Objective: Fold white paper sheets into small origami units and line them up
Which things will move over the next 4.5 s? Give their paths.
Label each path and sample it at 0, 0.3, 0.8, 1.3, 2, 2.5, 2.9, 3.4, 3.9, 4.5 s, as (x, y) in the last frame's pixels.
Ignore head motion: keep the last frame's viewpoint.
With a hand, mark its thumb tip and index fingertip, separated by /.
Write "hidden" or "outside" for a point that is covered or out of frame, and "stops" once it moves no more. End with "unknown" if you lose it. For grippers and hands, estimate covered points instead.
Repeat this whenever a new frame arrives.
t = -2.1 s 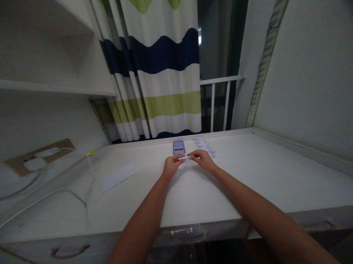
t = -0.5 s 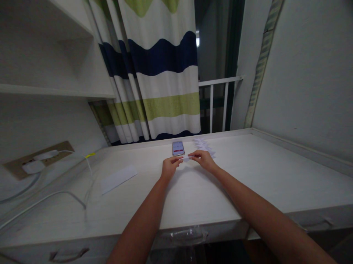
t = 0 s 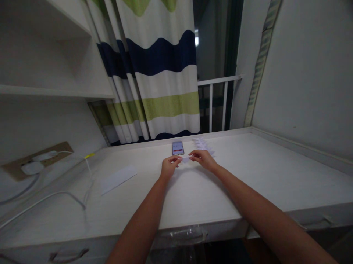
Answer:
left hand: (182, 159)/(182, 159) (182, 159)/(181, 160) (187, 163)/(185, 163) (187, 164)/(186, 162) (186, 159)/(189, 159) (186, 162)/(186, 159) (188, 164)/(184, 160) (185, 165)/(182, 157) (182, 162)/(182, 157) (185, 162)/(181, 155)

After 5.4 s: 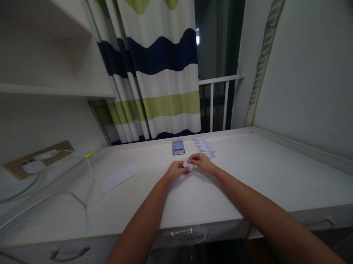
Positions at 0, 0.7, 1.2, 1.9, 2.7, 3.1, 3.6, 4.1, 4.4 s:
white folded paper boat: (188, 166) (188, 166) (186, 169) (186, 162) (186, 157) (185, 156) (186, 160) stops
left hand: (192, 169)/(190, 170) (192, 169)/(190, 171) (188, 163)/(186, 162) (182, 158)/(182, 160) (183, 158)/(178, 158) (179, 155)/(175, 156) (183, 158)/(179, 158) (188, 164)/(185, 159) (187, 163)/(185, 159)
right hand: (187, 162)/(187, 164) (188, 161)/(189, 164) (187, 167)/(186, 166) (189, 160)/(190, 160) (192, 153)/(194, 153) (192, 152)/(194, 152) (187, 163)/(186, 161) stops

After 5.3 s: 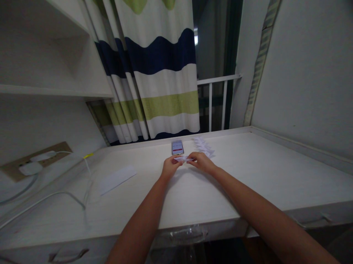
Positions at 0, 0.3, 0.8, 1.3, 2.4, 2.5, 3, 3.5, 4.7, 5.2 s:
left hand: (185, 162)/(183, 158) (185, 161)/(183, 158) (186, 162)/(184, 159) (184, 160)/(182, 158) (174, 151)/(177, 155) (174, 151)/(177, 154) (181, 156)/(181, 156) (183, 158)/(181, 156) (185, 161)/(183, 157) (185, 161)/(184, 158)

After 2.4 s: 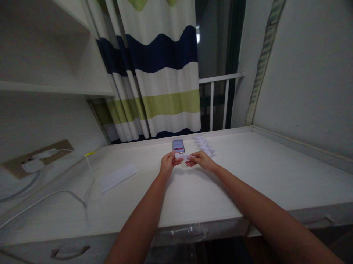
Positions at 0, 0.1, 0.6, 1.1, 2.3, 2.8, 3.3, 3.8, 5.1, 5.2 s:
white folded paper boat: (183, 156) (183, 156) (185, 157) (185, 160) stops
left hand: (175, 150)/(178, 154) (175, 150)/(178, 153) (182, 155)/(182, 155) (184, 157)/(182, 155) (186, 160)/(184, 156) (186, 160)/(185, 157) (186, 161)/(185, 156) (188, 165)/(186, 159) (185, 163)/(185, 155) (185, 163)/(185, 155)

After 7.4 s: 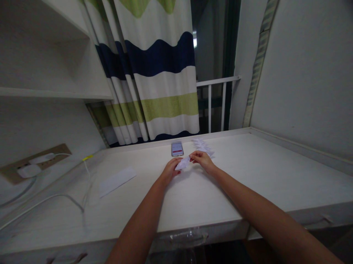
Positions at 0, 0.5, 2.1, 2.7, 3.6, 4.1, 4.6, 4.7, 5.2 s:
white folded paper boat: (183, 164) (187, 156) (212, 136) (211, 138) stops
white paper sheet: (116, 181) (116, 181) (116, 181) (116, 181) (116, 181) (116, 181) (123, 181) (125, 179) (121, 177)
left hand: (181, 161)/(183, 159) (181, 158)/(179, 157) (206, 138)/(206, 136) (199, 135)/(200, 133) (172, 162)/(172, 161) (164, 163)/(166, 161) (131, 178)/(127, 172) (129, 177)/(127, 174) (123, 174)/(118, 180)
right hand: (189, 156)/(190, 158) (194, 150)/(195, 152) unknown

